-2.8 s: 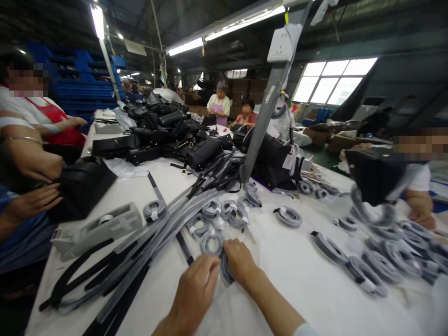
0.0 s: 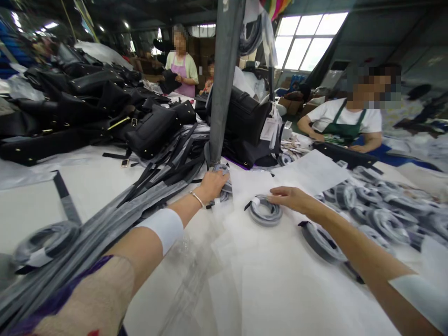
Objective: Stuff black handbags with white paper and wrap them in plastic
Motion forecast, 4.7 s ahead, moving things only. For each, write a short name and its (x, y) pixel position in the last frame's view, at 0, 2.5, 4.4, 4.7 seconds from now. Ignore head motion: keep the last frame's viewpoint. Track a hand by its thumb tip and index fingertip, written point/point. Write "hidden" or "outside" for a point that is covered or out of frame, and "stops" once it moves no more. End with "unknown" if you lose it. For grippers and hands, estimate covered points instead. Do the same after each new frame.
left hand: (221, 185)/(227, 179) (108, 256)/(118, 237) unknown
right hand: (270, 198)/(270, 193) (237, 218)/(234, 215) outside unknown

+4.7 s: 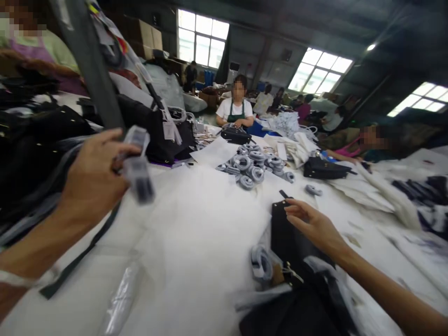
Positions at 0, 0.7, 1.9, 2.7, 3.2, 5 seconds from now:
black handbag with gold clasp: (301, 313) outside hidden hidden hidden hidden
right hand: (291, 218)/(288, 204) outside unknown

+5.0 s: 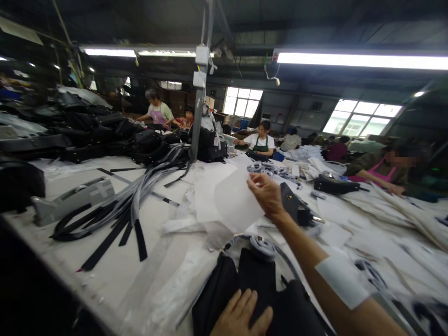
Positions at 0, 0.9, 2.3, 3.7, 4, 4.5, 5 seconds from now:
black handbag with gold clasp: (255, 299) outside outside outside outside (266, 327) (275, 330)
thin white wrapping sheet: (234, 199) (274, 304) (265, 305) (261, 305) (253, 309) (259, 321) (263, 323)
left hand: outside/(274, 313) (228, 287)/(220, 264) (245, 321)/(256, 324) (263, 325)/(265, 320) outside/(270, 310) (267, 334)/(256, 282) (254, 294)/(250, 283)
right hand: (250, 184)/(251, 188) outside (265, 325)/(263, 332) outside (266, 272)/(265, 265) (270, 267)/(269, 252) (258, 276)/(258, 283)

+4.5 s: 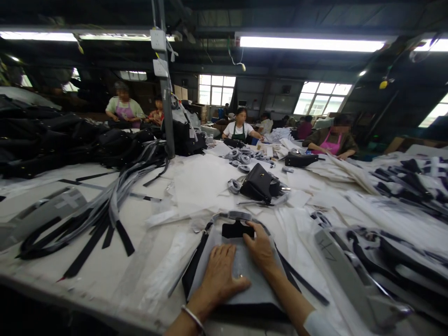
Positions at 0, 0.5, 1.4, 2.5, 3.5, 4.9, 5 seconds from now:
black handbag with gold clasp: (237, 271) (243, 270) (238, 271) (237, 280) (242, 282) (239, 278) (240, 278)
thin white wrapping sheet: (237, 273) (240, 273) (239, 278) (242, 287) stops
left hand: (245, 281)/(236, 248) (235, 257)/(232, 250) (231, 253)/(229, 248) (215, 250)/(224, 248) (233, 299)/(240, 305) (239, 317)/(247, 301) (237, 317)/(248, 299)
right hand: (247, 234)/(246, 223) (237, 243)/(237, 248) (246, 232)/(250, 221) (246, 277)/(236, 273) (246, 292)/(241, 277) (242, 285)/(238, 287) (243, 286)/(239, 289)

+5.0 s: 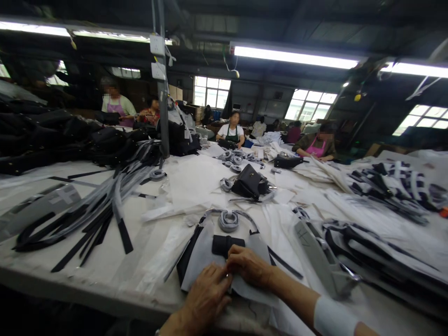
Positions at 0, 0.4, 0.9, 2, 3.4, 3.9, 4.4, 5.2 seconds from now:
folded white paper pad: hidden hidden hidden hidden hidden (289, 189) (225, 222) (230, 267)
left hand: (224, 294)/(234, 278) (222, 287)/(237, 278) (230, 271)/(233, 264) (223, 280)/(237, 272) unknown
right hand: (230, 268)/(227, 271) (229, 265)/(225, 263) (242, 292)/(237, 262) (282, 252)/(281, 250) (271, 185)/(271, 187) (284, 191)/(293, 192) (247, 224)/(237, 220) (245, 284)/(227, 268)

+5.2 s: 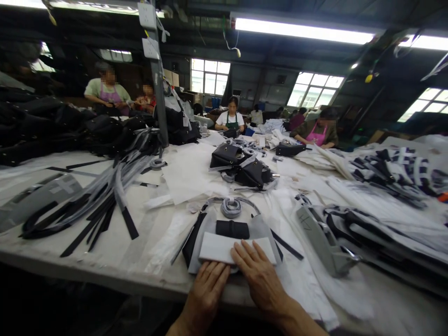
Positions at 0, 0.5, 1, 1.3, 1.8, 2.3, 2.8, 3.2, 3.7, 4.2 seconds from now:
left hand: (222, 280)/(232, 268) (225, 252)/(236, 240) (226, 264)/(236, 258) (223, 261)/(230, 261) (227, 268)/(240, 255) (229, 264)/(241, 246) (232, 265)/(241, 253) (205, 226)/(207, 212) (201, 221)/(206, 210) (227, 262)/(236, 252)
right hand: (249, 265)/(231, 251) (240, 269)/(231, 251) (258, 267)/(245, 259) (248, 269)/(242, 262) (258, 259)/(250, 252) (263, 224)/(266, 234) (249, 252)/(243, 243) (244, 266)/(233, 251) (245, 266)/(234, 256) (244, 269)/(234, 254)

